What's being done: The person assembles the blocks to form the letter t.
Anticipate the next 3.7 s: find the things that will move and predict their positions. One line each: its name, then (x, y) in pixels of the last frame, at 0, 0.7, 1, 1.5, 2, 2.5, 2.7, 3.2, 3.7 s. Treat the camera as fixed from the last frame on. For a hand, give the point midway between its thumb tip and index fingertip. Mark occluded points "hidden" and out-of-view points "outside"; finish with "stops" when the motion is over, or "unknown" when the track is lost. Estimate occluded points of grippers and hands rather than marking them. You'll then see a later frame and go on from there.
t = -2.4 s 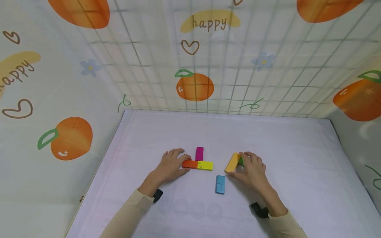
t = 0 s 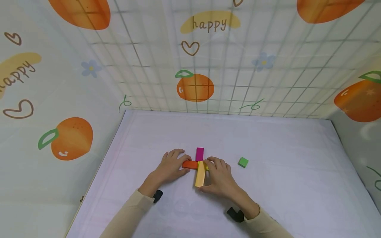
long light orange block: (200, 175) (195, 180) stops
right hand: (200, 175) (194, 180) (194, 181) (195, 182) (195, 182) (195, 182) (195, 182) (201, 176) (217, 170)

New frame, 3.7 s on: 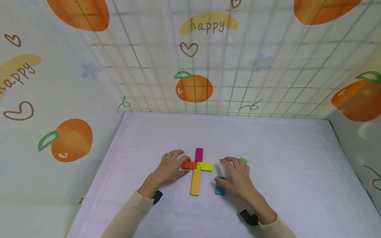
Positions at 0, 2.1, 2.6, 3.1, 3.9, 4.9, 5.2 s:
green square block: (243, 161) (241, 165) (236, 166) (222, 175) (208, 189) (204, 198) (203, 199)
right hand: (216, 170) (240, 165) (235, 167) (221, 177) (206, 190) (202, 198) (202, 200)

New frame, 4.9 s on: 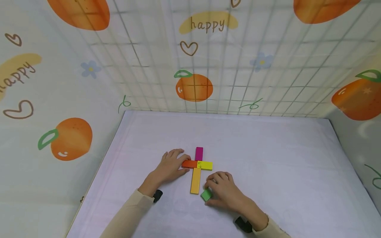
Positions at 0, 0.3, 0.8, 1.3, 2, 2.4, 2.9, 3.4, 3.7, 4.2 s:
green square block: (206, 195) (205, 197) (203, 199) (201, 200) stops
right hand: (204, 196) (204, 198) (203, 203) (201, 203) (199, 204) (198, 204) (199, 198) (210, 184) (217, 181) (221, 185)

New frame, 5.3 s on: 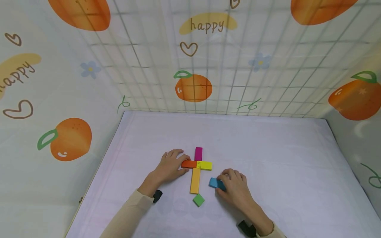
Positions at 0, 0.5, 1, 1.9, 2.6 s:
blue rectangular block: (217, 184) (217, 184) (215, 192) (214, 204) hidden
right hand: (216, 184) (215, 185) (212, 193) (211, 206) unknown

